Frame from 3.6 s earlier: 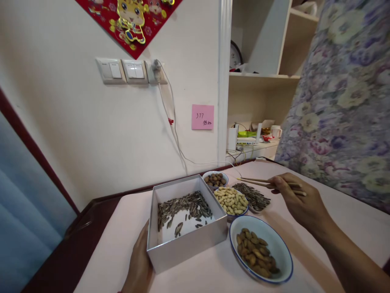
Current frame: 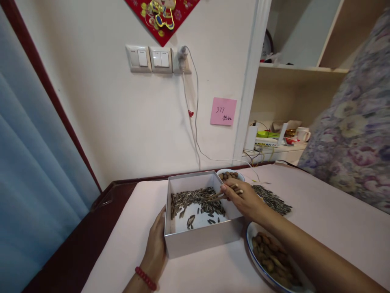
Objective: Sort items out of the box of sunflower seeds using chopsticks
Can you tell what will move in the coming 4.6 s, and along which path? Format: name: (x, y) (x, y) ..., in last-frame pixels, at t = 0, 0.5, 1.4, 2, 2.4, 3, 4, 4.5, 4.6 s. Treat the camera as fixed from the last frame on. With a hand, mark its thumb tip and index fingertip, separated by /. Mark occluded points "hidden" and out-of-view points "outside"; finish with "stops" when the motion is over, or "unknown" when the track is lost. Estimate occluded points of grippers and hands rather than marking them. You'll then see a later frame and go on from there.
pair of wooden chopsticks: (225, 194) (289, 176) (227, 191) (226, 191) (291, 175) (282, 177) (223, 192) (313, 190) (317, 196)
right hand: (221, 185)/(225, 195) (300, 168)/(287, 173) (227, 182)/(226, 190) (225, 182)/(226, 192) (303, 165)/(289, 169) (290, 172)/(280, 174) (221, 184)/(223, 194) (322, 184)/(308, 185) (322, 189)/(313, 192)

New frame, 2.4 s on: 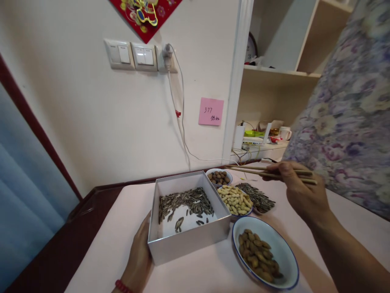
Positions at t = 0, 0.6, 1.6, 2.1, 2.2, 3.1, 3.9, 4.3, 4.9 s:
pair of wooden chopsticks: (272, 173) (264, 176) (209, 193) (290, 187) (294, 193) (209, 190) (215, 189) (286, 185) (282, 193)
right hand: (281, 164)/(270, 168) (270, 171)/(262, 173) (208, 186)/(210, 196) (298, 181)/(286, 183) (299, 186)/(291, 189) (204, 183)/(207, 193) (218, 179)/(216, 188) (292, 181)/(280, 183) (294, 187)/(279, 189)

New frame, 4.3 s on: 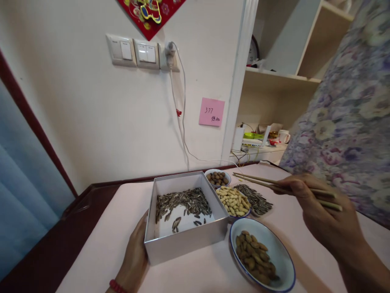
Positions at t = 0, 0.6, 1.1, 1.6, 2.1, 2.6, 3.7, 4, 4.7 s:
pair of wooden chopsticks: (285, 188) (281, 195) (217, 194) (212, 195) (267, 192) (308, 222) (214, 201) (214, 200) (254, 195)
right hand: (291, 184)/(279, 186) (293, 190)/(278, 191) (213, 187)/(218, 197) (208, 188)/(213, 198) (274, 189)/(263, 192) (309, 214)/(300, 217) (210, 192)/(216, 204) (209, 193)/(215, 204) (256, 191)/(248, 196)

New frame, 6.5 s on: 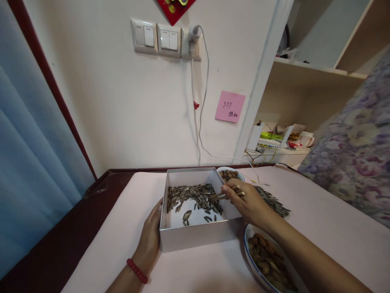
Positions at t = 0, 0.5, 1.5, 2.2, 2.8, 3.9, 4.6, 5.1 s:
pair of wooden chopsticks: (227, 194) (292, 201) (268, 200) (237, 198) (354, 219) (231, 196) (220, 191) (236, 189)
right hand: (223, 186)/(226, 197) (308, 196)/(291, 196) (272, 194)/(265, 202) (234, 189)/(237, 199) (377, 212)/(351, 210) (231, 188)/(233, 200) (219, 185)/(220, 194) (240, 183)/(236, 190)

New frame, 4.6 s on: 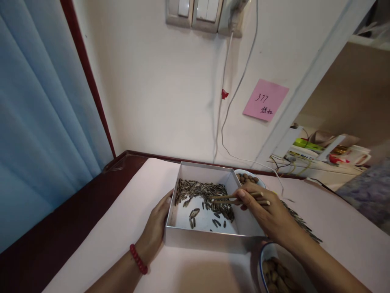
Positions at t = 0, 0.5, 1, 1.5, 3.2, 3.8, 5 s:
pair of wooden chopsticks: (239, 199) (264, 204) (297, 216) (343, 234) hidden (358, 247) (257, 202)
right hand: (240, 192)/(239, 201) (273, 198)/(263, 204) unknown

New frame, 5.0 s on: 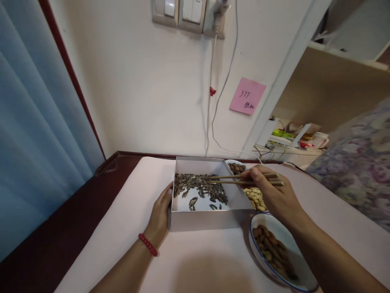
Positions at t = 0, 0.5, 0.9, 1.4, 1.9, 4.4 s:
pair of wooden chopsticks: (246, 179) (362, 207) (346, 195) (224, 177) (211, 174) hidden
right hand: (252, 170)/(245, 176) (385, 199)/(363, 201) (369, 187)/(339, 186) (227, 171)/(224, 179) (206, 167)/(206, 175) unknown

